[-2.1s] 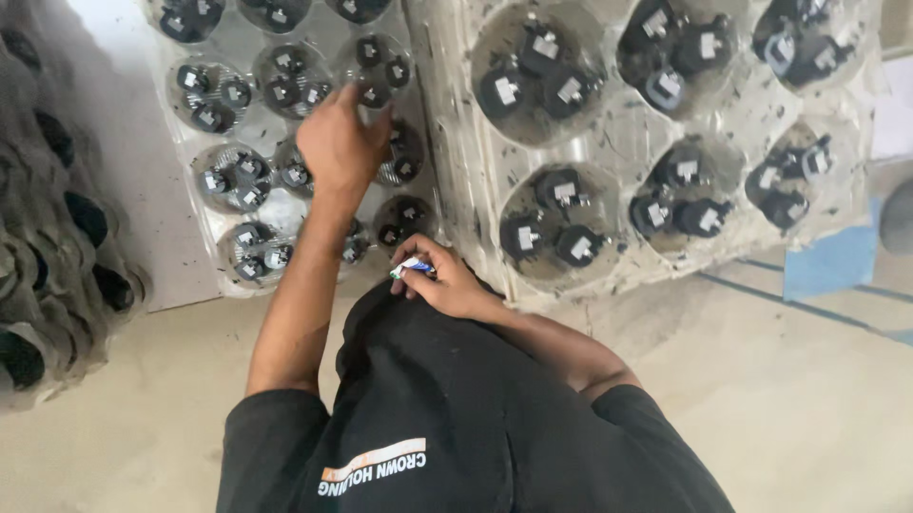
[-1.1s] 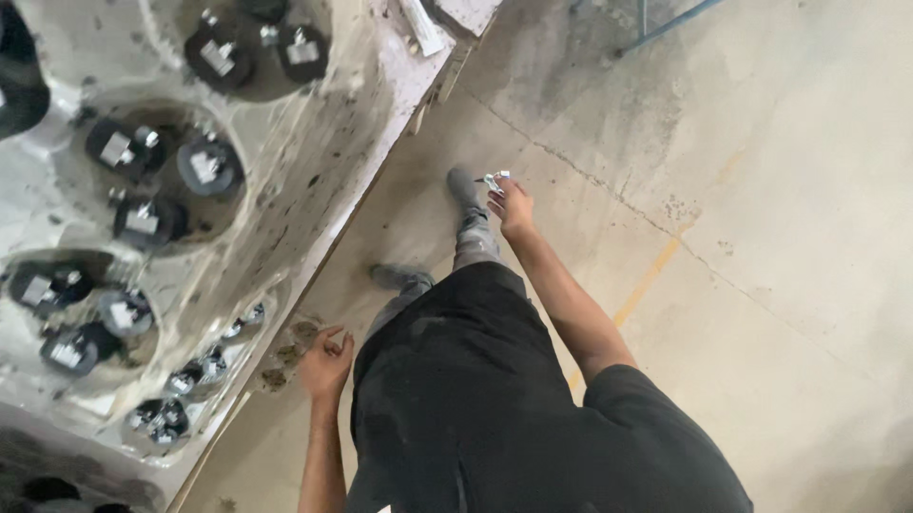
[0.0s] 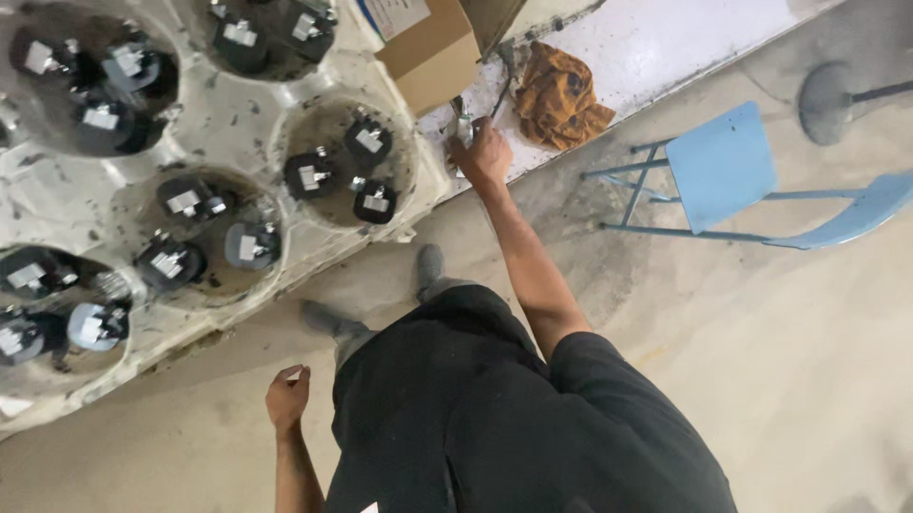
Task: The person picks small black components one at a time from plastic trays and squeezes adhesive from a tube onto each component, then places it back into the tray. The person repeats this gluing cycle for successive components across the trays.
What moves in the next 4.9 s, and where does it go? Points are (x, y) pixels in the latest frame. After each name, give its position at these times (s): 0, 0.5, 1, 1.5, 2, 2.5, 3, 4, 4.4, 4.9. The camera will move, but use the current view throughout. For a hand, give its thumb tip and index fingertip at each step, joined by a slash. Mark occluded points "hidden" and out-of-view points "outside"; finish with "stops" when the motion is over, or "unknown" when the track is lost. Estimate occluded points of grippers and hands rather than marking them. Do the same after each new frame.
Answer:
full blue and white adhesive tube: (464, 128) (487, 213) (423, 343) hidden hidden hidden (125, 410) outside outside outside
left hand: (311, 353)/(302, 352) (221, 407)/(214, 403) (130, 411)/(129, 408) outside outside outside outside outside outside outside
right hand: (448, 126)/(472, 110) (509, 173)/(493, 161) (406, 343)/(418, 343) (377, 324)/(383, 320) (383, 364)/(388, 356) (363, 364)/(367, 346) (168, 419)/(160, 394) outside outside outside

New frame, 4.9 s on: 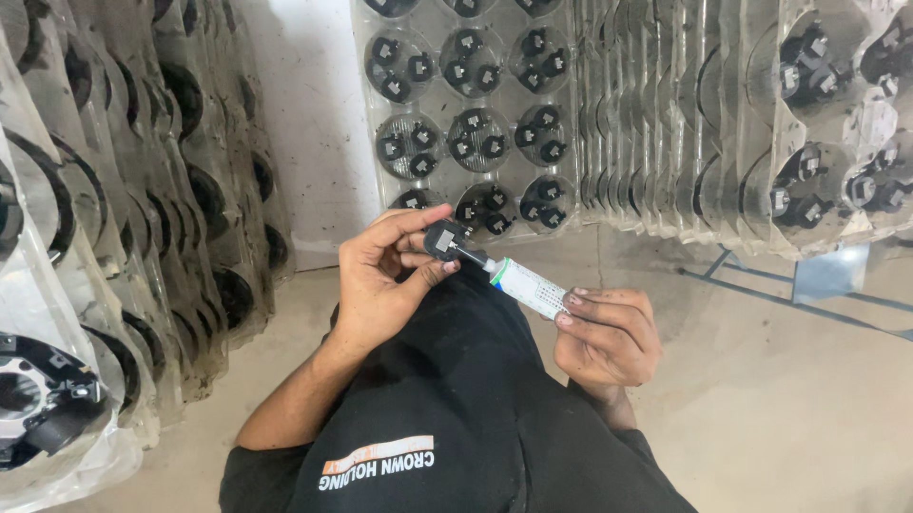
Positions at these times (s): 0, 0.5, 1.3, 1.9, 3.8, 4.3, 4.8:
full blue and white adhesive tube: (531, 289) (530, 288) (537, 290) (538, 287) (531, 194) (526, 201) (554, 200)
small black component: (445, 239) (444, 235) (466, 257) (462, 254) outside outside outside
small black component: hidden hidden hidden hidden hidden outside (507, 21)
left hand: (449, 264)/(444, 211) (451, 259)/(443, 206) (462, 277)/(468, 234) (451, 269)/(469, 235) outside outside (518, 44)/outside
right hand: (571, 305)/(566, 318) (569, 300)/(566, 316) (574, 306)/(575, 325) (575, 303)/(572, 319) (539, 210)/(555, 201) (535, 216)/(553, 206) (555, 216)/(574, 206)

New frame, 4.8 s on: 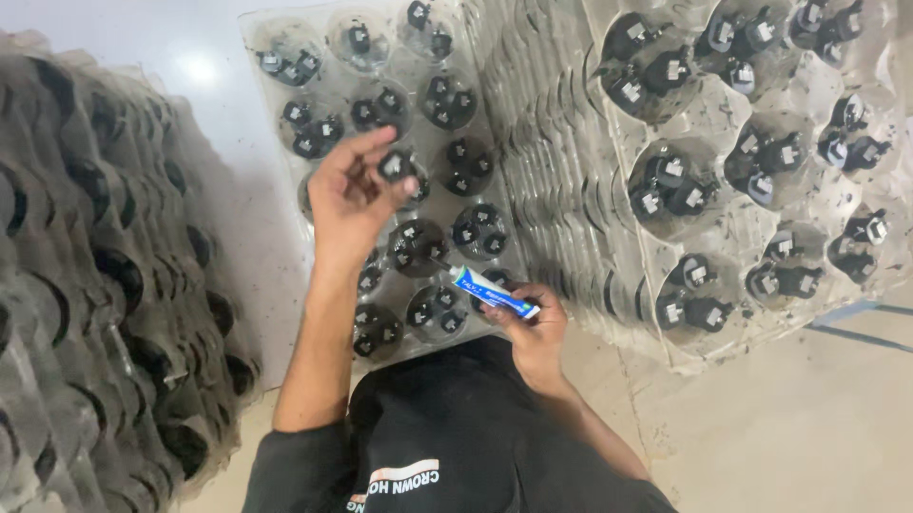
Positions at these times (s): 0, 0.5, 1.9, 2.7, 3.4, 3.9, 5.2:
full blue and white adhesive tube: (494, 294) (472, 363) (457, 413) (459, 411) (466, 405) (472, 404) (474, 296)
small black component: (395, 167) (356, 350) (351, 388) (370, 388) (379, 389) (383, 390) (421, 39)
left hand: (411, 182)/(392, 137) (370, 349)/(359, 312) (371, 390)/(361, 348) (388, 392)/(385, 348) (385, 394)/(394, 351) (380, 392)/(406, 352) (435, 37)/(408, 35)
right hand: (498, 309)/(515, 297) (492, 369)/(510, 393) (496, 427)/(487, 454) (490, 420)/(492, 456) (502, 417)/(498, 448) (508, 421)/(504, 445) (491, 310)/(495, 312)

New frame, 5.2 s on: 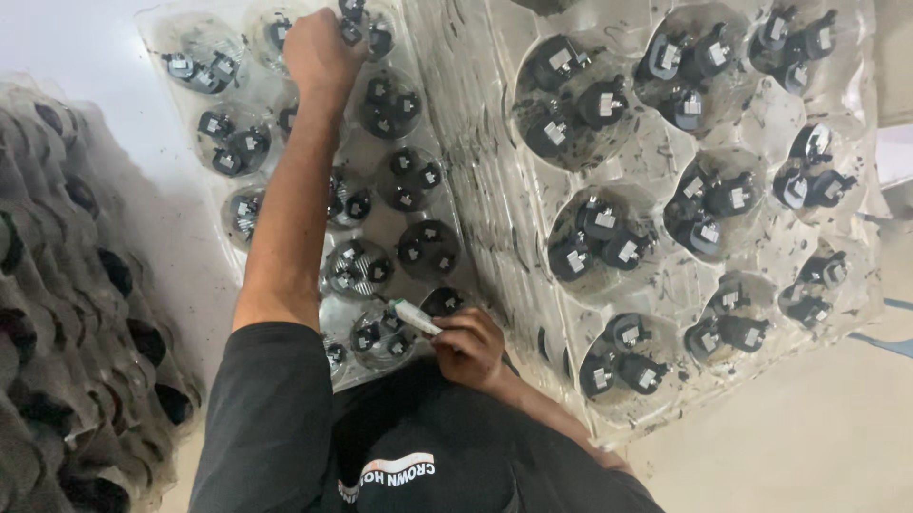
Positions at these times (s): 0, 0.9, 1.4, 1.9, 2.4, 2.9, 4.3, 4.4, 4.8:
full blue and white adhesive tube: (418, 318) (418, 312) (420, 311) (447, 308) (441, 370) (412, 422) (411, 444) (406, 444) (405, 437)
small black component: (379, 43) (379, 43) (353, 78) (320, 123) (334, 332) (307, 382) (328, 399) stops
left hand: (373, 26)/(341, 24) (357, 38)/(333, 35) (379, 39)/(382, 24) (343, 128)/(306, 121) (348, 346)/(324, 309) (315, 395)/(294, 362) (328, 419)/(332, 374) stops
right hand: (437, 331)/(438, 335) (429, 326)/(441, 329) (433, 324)/(439, 327) (449, 319)/(467, 316) (456, 376)/(478, 404) (432, 428)/(445, 463) (432, 450)/(437, 494) (433, 450)/(436, 493) (439, 447)/(438, 486)

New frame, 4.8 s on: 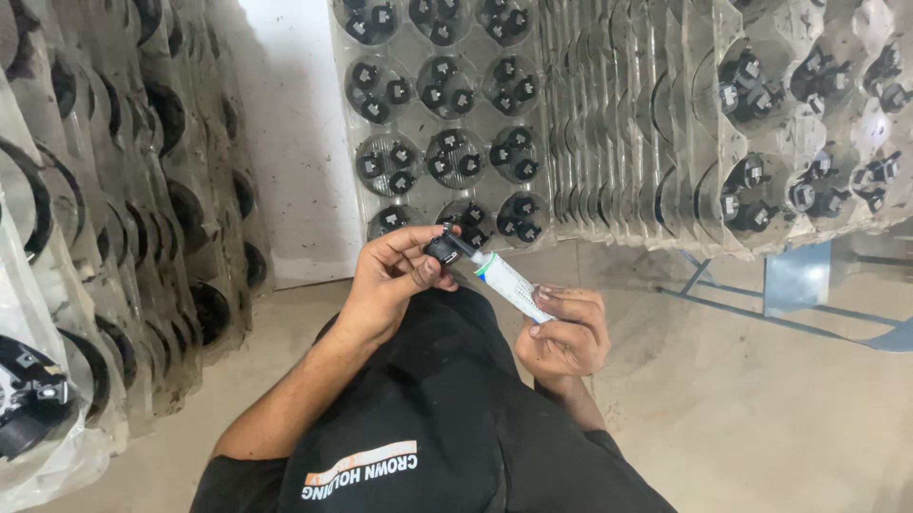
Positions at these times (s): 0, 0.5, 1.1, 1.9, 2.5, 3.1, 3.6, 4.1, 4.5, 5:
full blue and white adhesive tube: (511, 286) (533, 266) (524, 227) (508, 213) (505, 228) (469, 277) (528, 319) (684, 309) (754, 317) (784, 236)
small black component: (444, 248) (446, 210) outside outside outside hidden hidden hidden hidden hidden
left hand: (435, 263)/(445, 232) (441, 220)/(441, 189) outside outside outside (308, 264)/(293, 261) (434, 357)/(419, 350) (502, 296)/(487, 284) (617, 278)/(603, 263) (617, 275)/(601, 262)
right hand: (538, 301)/(546, 324) (548, 282)/(565, 307) (524, 248)/(543, 258) (512, 243)/(525, 238) (508, 249)/(523, 246) (473, 282)/(484, 268) (529, 317)/(538, 305) (678, 315)/(685, 314) (745, 321)/(749, 325) (770, 231)/(776, 237)

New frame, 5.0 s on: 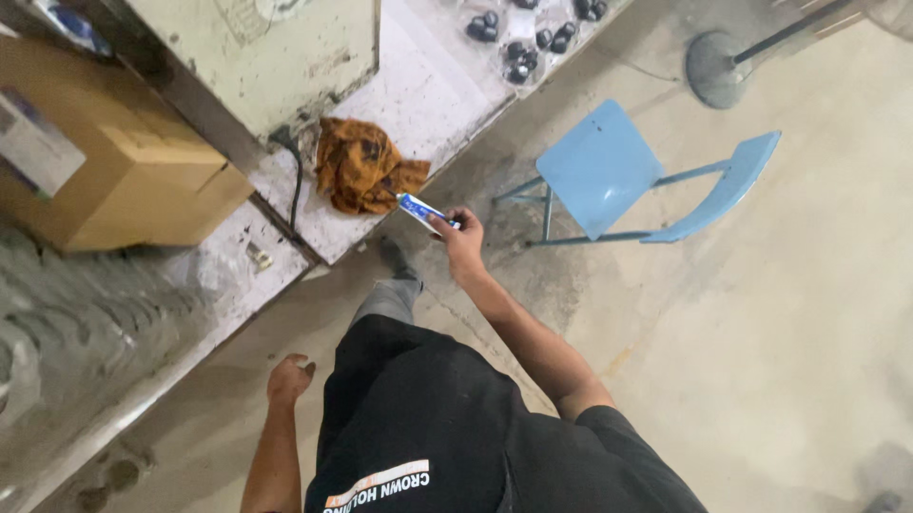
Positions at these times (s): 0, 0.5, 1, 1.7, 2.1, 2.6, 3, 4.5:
full blue and white adhesive tube: (427, 214) (389, 164) (389, 167) (389, 167) (389, 167) (389, 167) (389, 167) hidden
clear plastic tray of black components: (531, 21) (531, 21) (531, 21) outside outside outside outside outside
left hand: (325, 350)/(311, 340) (350, 280)/(352, 271) (400, 263)/(397, 274) (464, 98)/(460, 98) (404, 123)/(394, 121) (487, 164)/(480, 170) (491, 148)/(481, 153) (452, 75)/(430, 52)
right hand: (426, 208)/(442, 207) (389, 178)/(394, 162) (452, 64)/(456, 57) outside outside outside outside outside

